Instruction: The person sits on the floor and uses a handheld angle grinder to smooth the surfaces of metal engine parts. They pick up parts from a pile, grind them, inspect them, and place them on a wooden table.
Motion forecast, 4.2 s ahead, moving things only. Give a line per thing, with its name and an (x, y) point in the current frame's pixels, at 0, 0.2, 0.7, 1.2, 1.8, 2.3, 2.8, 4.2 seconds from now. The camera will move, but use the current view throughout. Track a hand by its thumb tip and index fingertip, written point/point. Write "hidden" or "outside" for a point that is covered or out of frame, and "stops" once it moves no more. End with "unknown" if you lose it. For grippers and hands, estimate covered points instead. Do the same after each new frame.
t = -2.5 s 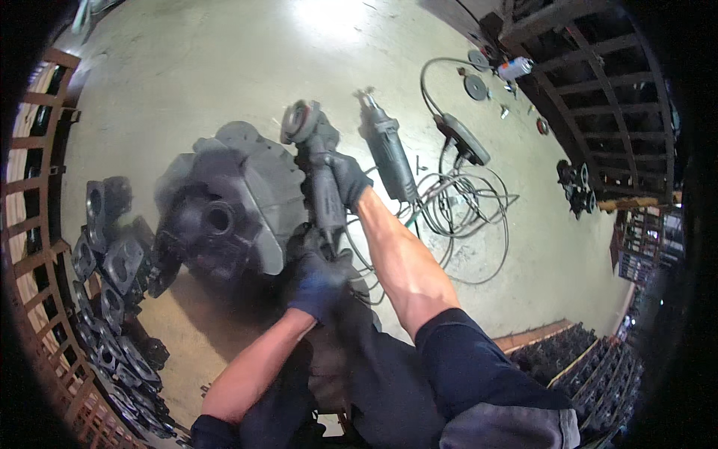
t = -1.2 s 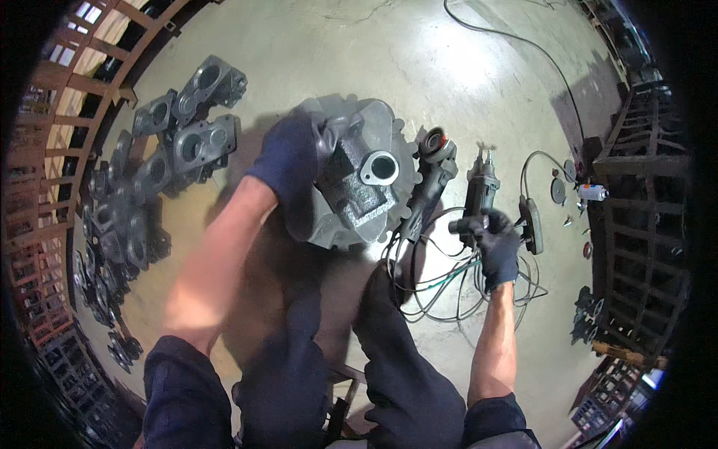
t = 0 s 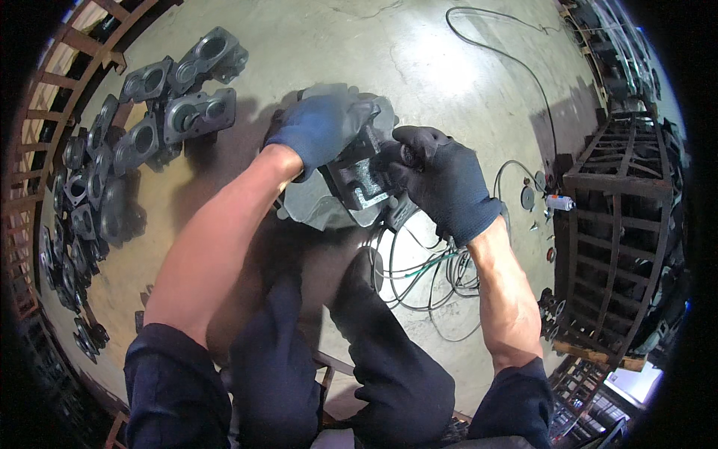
dark cast metal flanged housing: (359, 166) (362, 166) (344, 168) (358, 305) hidden hidden hidden outside
small dark metal cylinder tool: (402, 155) (436, 139) (418, 244) (479, 253) hidden hidden hidden hidden
left hand: (366, 108)/(351, 113) (367, 109)/(349, 110) (344, 137)/(363, 124) (475, 296)/(451, 277) unknown
right hand: (399, 168)/(399, 140) (438, 149)/(447, 123) (429, 239)/(425, 243) (460, 318)/(432, 305) unknown

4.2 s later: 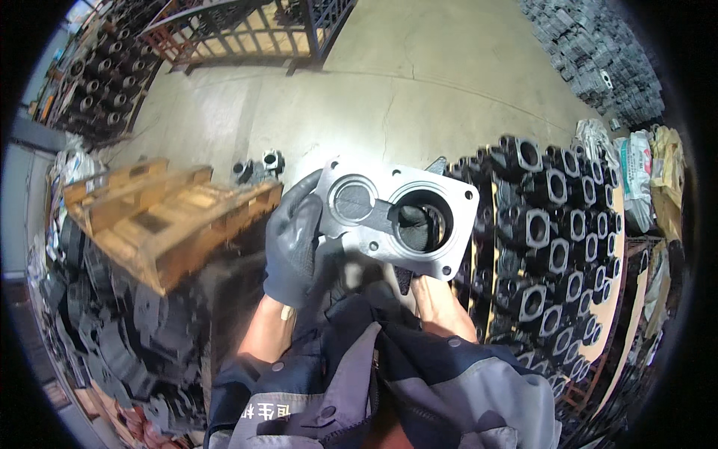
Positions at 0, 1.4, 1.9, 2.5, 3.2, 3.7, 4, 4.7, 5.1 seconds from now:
dark cast metal flanged housing: (395, 219) (500, 15) (581, 70) (614, 108) (654, 173) (644, 268) (635, 291) (603, 311) (597, 314)
left hand: (325, 211)/(319, 185) (488, 6)/(497, 14) (571, 75)/(575, 70) (620, 98)/(620, 106) (653, 163)/(653, 173) (612, 223)/(615, 226) (602, 225)/(607, 231) (600, 220)/(606, 228) (600, 219)/(607, 228)
right hand: (384, 201)/(379, 185) (515, 14)/(518, 13) (600, 74)/(593, 83) (612, 118)/(612, 123) (649, 178)/(655, 181) (644, 290)/(643, 294) (632, 304)/(630, 316) (598, 322)/(595, 327) (593, 325)/(589, 330)

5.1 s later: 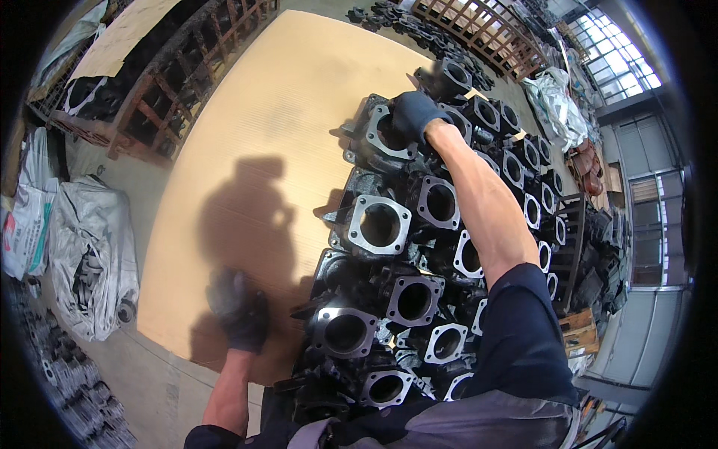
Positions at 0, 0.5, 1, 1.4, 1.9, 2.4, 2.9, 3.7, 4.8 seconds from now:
dark cast metal flanged housing: (381, 134) (390, 137) (387, 135) (387, 138) (398, 134) (398, 134) hidden hidden hidden
left hand: (257, 296)/(239, 273) (254, 297)/(238, 273) (254, 296)/(236, 274) (254, 293)/(237, 272) (257, 293)/(238, 272) (240, 273)/(228, 256) (501, 444)/(511, 436) (547, 399)/(549, 394) (587, 222)/(589, 214)
right hand: (393, 122)/(394, 115) (402, 123)/(400, 115) (400, 122)/(395, 114) (406, 128)/(403, 120) (416, 116)/(416, 93) (507, 398)/(516, 389) outside/(444, 447) (471, 440)/(469, 439) (551, 297)/(549, 301)

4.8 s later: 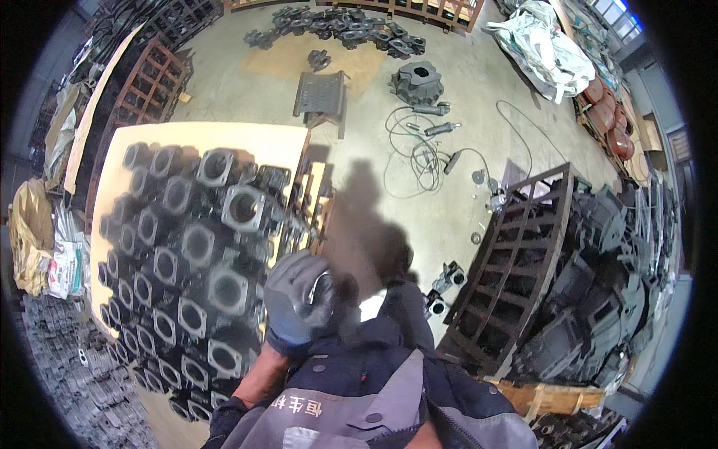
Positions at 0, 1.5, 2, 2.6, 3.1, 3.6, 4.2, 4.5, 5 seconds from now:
dark cast metal flanged housing: (319, 59) (319, 59) (319, 59) (316, 65) (331, 62) (403, 54) (415, 67) (420, 63) (425, 66)
left hand: (326, 280)/(328, 263) (332, 34)/(327, 33) (327, 38)/(320, 35) (314, 71)/(309, 70) (333, 58)/(326, 56) (398, 45)/(398, 43) (417, 58)/(417, 59) (427, 54)/(427, 55) (439, 56)/(439, 59)
right hand: (451, 359)/(453, 361) (466, 105)/(465, 111) (443, 105)/(443, 111) (450, 140)/(450, 144) (444, 116)/(446, 121) (411, 78)/(419, 78) (411, 78)/(417, 75) (417, 66)/(424, 67) (426, 67)/(430, 69)

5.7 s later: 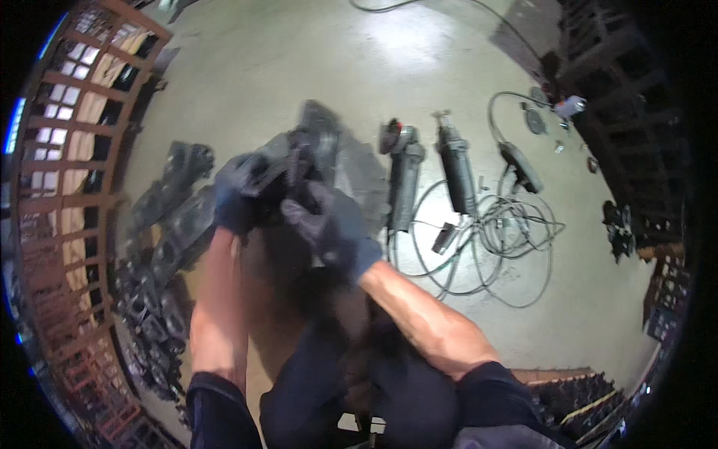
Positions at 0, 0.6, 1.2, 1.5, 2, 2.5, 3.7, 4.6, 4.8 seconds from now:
straight grinder with wire brush: (455, 166) (459, 160) (455, 231) (384, 253) (371, 257) (361, 252) stops
dark cast metal flanged housing: (301, 157) (286, 177) stops
left hand: (275, 180)/(274, 163) (243, 144)/(232, 135) (457, 310)/(450, 282) (434, 313)/(432, 292) (421, 309)/(415, 287) (412, 291)/(410, 277) stops
right hand: (288, 206)/(297, 193) (455, 177)/(474, 166) (451, 257)/(445, 242) (388, 289)/(396, 260) (381, 251)/(370, 254) (363, 235)/(356, 246) (365, 228)/(358, 245) (358, 230)/(352, 247) (360, 232)/(356, 247)

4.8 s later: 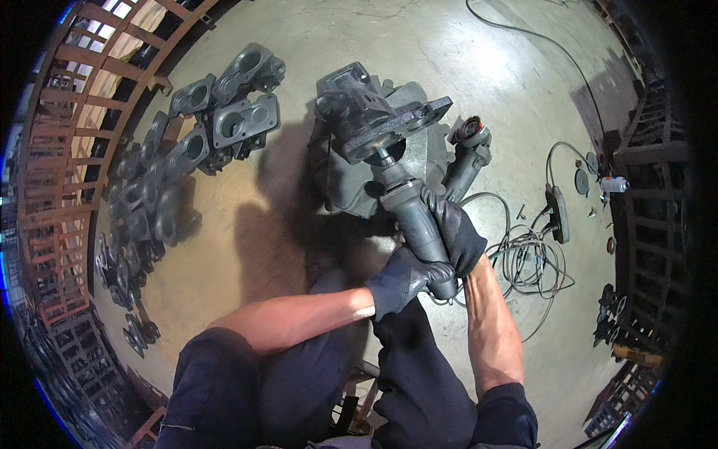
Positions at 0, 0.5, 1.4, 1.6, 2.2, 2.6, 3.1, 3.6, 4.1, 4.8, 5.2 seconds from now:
straight grinder with wire brush: (412, 213) (409, 216) (411, 217) (413, 212) (436, 234) (504, 229) (514, 190) (510, 202) (508, 169) stops
dark cast metal flanged housing: (371, 112) (371, 112) (371, 112) (371, 112) (371, 112) (371, 112) (375, 115) (375, 115) (373, 120) (379, 149) (388, 145)
left hand: (452, 269)/(447, 259) (450, 269)/(447, 260) (450, 270)/(448, 263) (451, 268)/(448, 261) (453, 300)/(453, 277) (421, 218)/(417, 183) (372, 143)/(363, 80) (338, 84)/(323, 66) (331, 89)/(344, 79) (354, 101)/(346, 111) (376, 180)/(382, 168)
right hand: (425, 195)/(409, 210) (416, 208)/(406, 210) (426, 192)/(409, 211) (426, 192)/(414, 210) (457, 233)/(434, 227) (496, 226)/(492, 226) (505, 190)/(509, 197) (517, 195)/(518, 201) (427, 146)/(415, 154) (422, 147)/(412, 140) (390, 87)/(400, 100)

